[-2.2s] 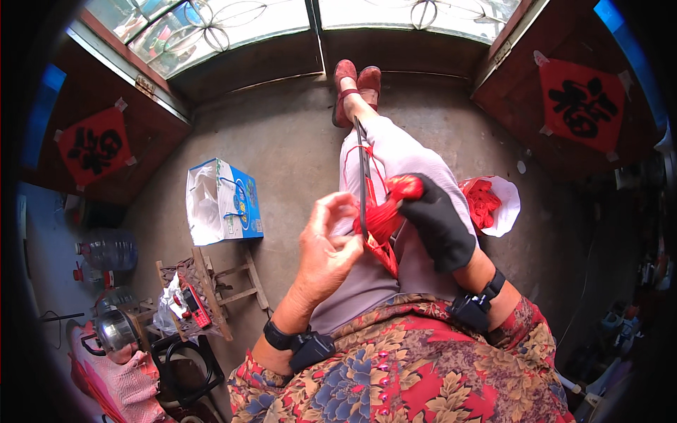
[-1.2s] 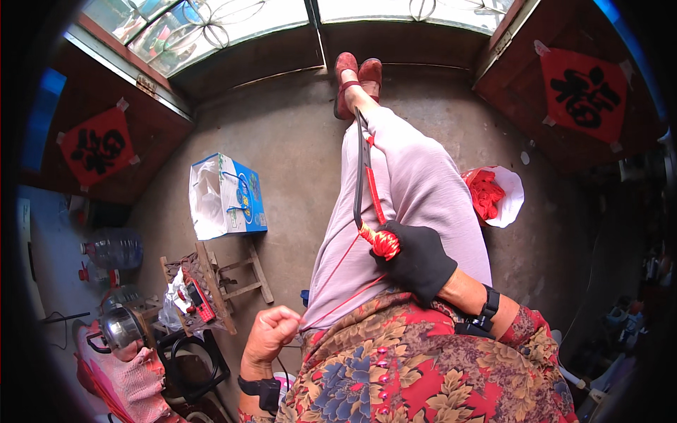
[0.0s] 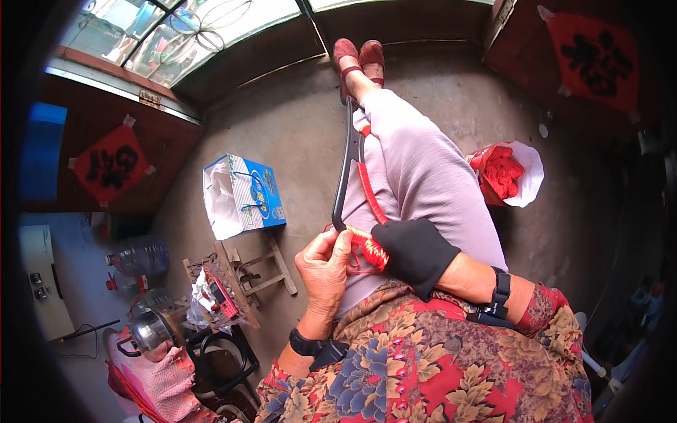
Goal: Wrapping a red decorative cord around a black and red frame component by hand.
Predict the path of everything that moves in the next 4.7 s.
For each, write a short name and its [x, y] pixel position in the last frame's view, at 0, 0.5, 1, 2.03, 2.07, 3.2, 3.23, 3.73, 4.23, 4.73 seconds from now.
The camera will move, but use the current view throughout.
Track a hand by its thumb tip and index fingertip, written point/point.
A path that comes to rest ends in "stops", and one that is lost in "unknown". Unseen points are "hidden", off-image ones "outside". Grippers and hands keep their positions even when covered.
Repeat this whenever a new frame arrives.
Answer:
red cord bundle: [374, 254] [446, 185] [362, 206] [355, 229] [353, 229] [498, 239] [501, 273] [394, 227] [408, 190] [326, 199]
black and red hanger-shaped frame: [354, 171] [364, 177] [364, 177] [368, 182] [368, 181] [353, 179] [353, 179] [368, 173] stops
left hand: [348, 233]/[348, 230] [303, 216]/[326, 187] [364, 217]/[366, 202] [386, 236]/[372, 224] [386, 234]/[372, 224] [305, 227]/[378, 189] [294, 226]/[360, 196] [319, 301]/[331, 298] [329, 223]/[341, 189] [290, 207]/[307, 187]
right hand: [377, 256]/[384, 247] [434, 171]/[433, 147] [389, 220]/[380, 181] [469, 339]/[454, 338] [471, 353]/[455, 348] [514, 281]/[466, 282] [493, 296]/[458, 288] [386, 247]/[381, 222] [418, 203]/[420, 182] [395, 208]/[398, 153]

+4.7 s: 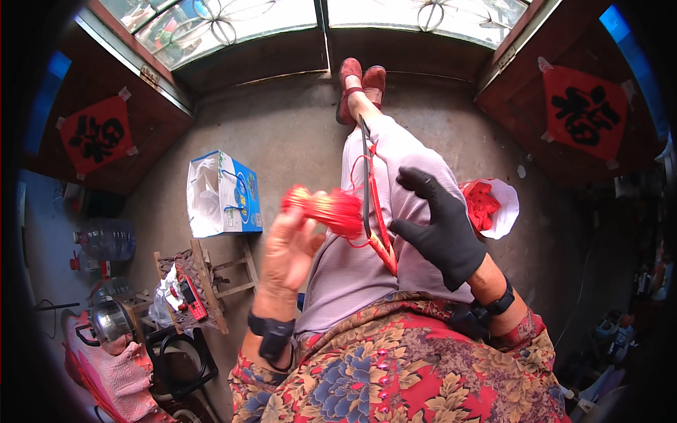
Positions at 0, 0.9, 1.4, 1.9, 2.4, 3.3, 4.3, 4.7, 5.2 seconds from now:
red cord bundle: [326, 209] [355, 237] [336, 217] [471, 197] [383, 244] [416, 212] [413, 214] [415, 211] [402, 216]
small dark red snack: hidden hidden hidden hidden hidden hidden [184, 304] [169, 292] hidden
left hand: [291, 211]/[307, 194] [384, 244]/[365, 222] [329, 227]/[328, 200] [355, 246]/[370, 200] [305, 271]/[323, 267] [334, 229]/[343, 214] [187, 304]/[181, 305] [174, 303]/[179, 293] outside
right hand: [392, 225]/[402, 174] [434, 299]/[421, 307] [390, 226]/[390, 194] [500, 168]/[460, 165] [372, 260]/[374, 233] [417, 212]/[416, 191] [418, 226]/[414, 201] [417, 225]/[415, 202] [407, 232]/[409, 205]

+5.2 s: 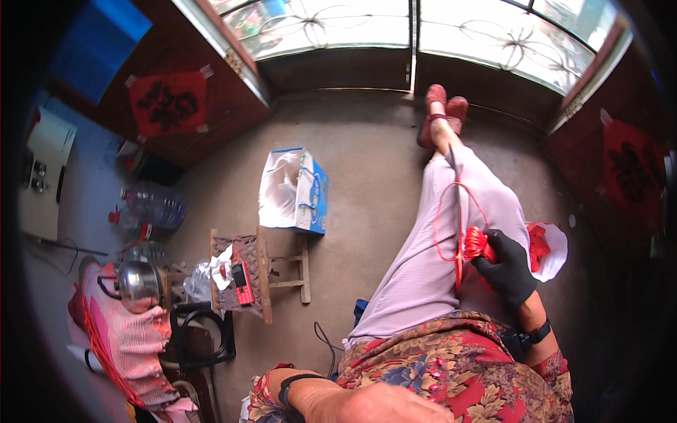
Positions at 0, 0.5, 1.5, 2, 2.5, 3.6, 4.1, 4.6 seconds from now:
red cord bundle: [476, 244] [480, 238] [339, 244] [331, 244] [433, 255] [431, 239] [458, 241] [581, 359]
left hand: outside [433, 248]/[438, 231] [291, 214]/[328, 201] [328, 236]/[333, 217] [454, 270]/[449, 255] [416, 250]/[420, 217] [446, 264]/[445, 219] [430, 246]/[472, 229]
right hand: [477, 259]/[483, 236] [476, 256]/[483, 227] [470, 258]/[489, 197] [515, 263]/[491, 278] [523, 292]/[501, 325] [487, 243]/[484, 227] [467, 250]/[462, 239] [602, 283]/[564, 274]

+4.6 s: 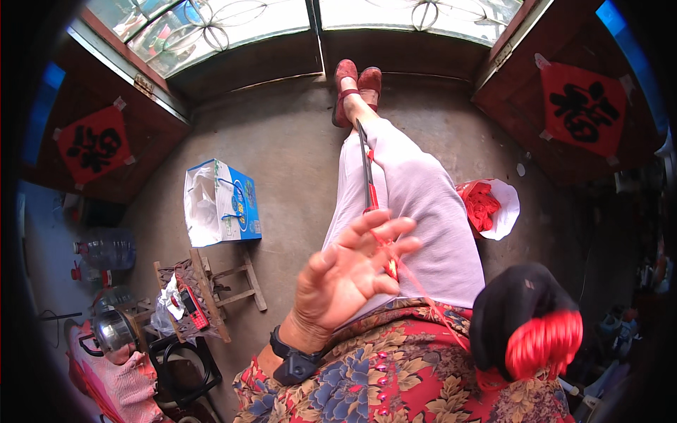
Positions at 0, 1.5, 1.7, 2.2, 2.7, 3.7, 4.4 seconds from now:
red cord bundle: [537, 345] [355, 231] [281, 222] [247, 266] [332, 239] [473, 206] [378, 264]
left hand: [313, 251]/[371, 215] [347, 235]/[348, 221] [245, 219]/[267, 199] [240, 255]/[246, 231] [364, 249]/[343, 221] [349, 247]/[375, 211] [323, 304]/[331, 307]
right hand: [550, 249]/[492, 250] [384, 248]/[379, 205] [388, 233]/[397, 172] [423, 252]/[411, 263] [457, 247]/[447, 244] [496, 190]/[456, 180] [373, 268]/[377, 254]

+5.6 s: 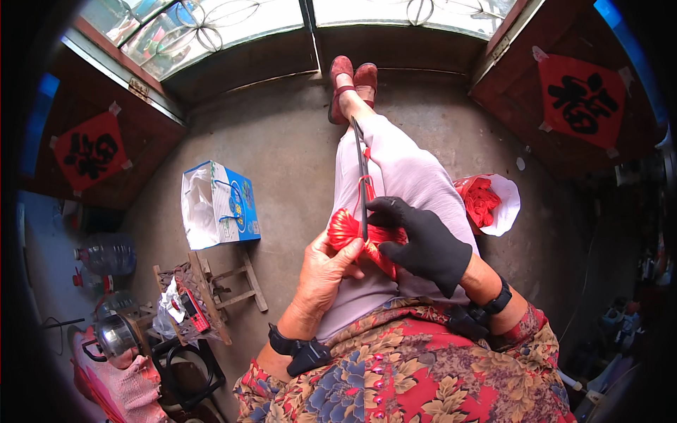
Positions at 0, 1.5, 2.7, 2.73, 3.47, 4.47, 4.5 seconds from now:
red cord bundle: [358, 233] [324, 218] [381, 254] [381, 254] [380, 274] [393, 287] [394, 288]
black and red hanger-shaped frame: [366, 192] [366, 192] [366, 198] [365, 199] [365, 201] [374, 208] [376, 208]
left hand: [358, 242]/[358, 226] [316, 236]/[317, 211] [316, 289]/[325, 286] [323, 298]/[328, 297] [357, 248]/[366, 255] [320, 366]/[317, 354] [319, 361]/[316, 350]
right hand: [384, 248]/[375, 210] [395, 230]/[390, 200] [370, 271]/[369, 249] [369, 270]/[369, 250] [373, 282]/[372, 267] [387, 298]/[385, 282] [387, 298]/[385, 282]

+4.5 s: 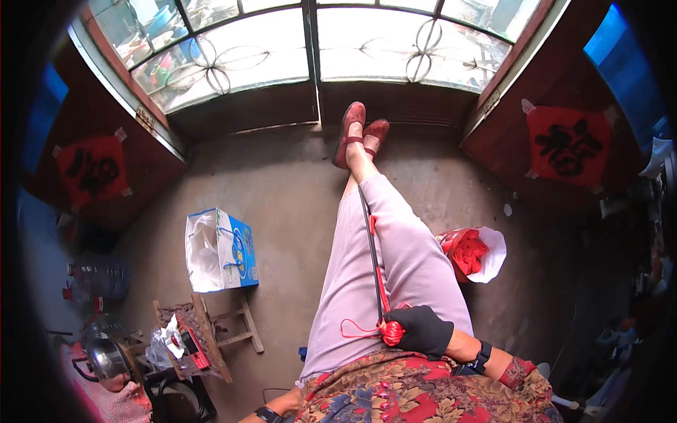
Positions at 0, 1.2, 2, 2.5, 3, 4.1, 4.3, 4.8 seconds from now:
red cord bundle: [392, 333] [383, 328] [373, 339] [437, 318] [500, 275] [253, 328] [173, 410] [366, 318]
black and red hanger-shaped frame: [378, 265] [376, 269] [370, 276] [375, 282] [375, 282] [375, 282] [375, 282] [375, 272]
left hand: [318, 398]/[315, 387] [325, 338]/[322, 311] [357, 329]/[364, 324] [354, 348]/[358, 354] [331, 348]/[352, 343] [194, 329]/[221, 287] [138, 418]/[130, 336] [383, 333]/[360, 295]
right hand: [387, 342]/[384, 328] [376, 337]/[377, 323] [372, 342]/[376, 333] [429, 301]/[417, 297] [519, 255]/[506, 244] [380, 318]/[382, 259] [359, 329]/[353, 321] [432, 362]/[421, 371]

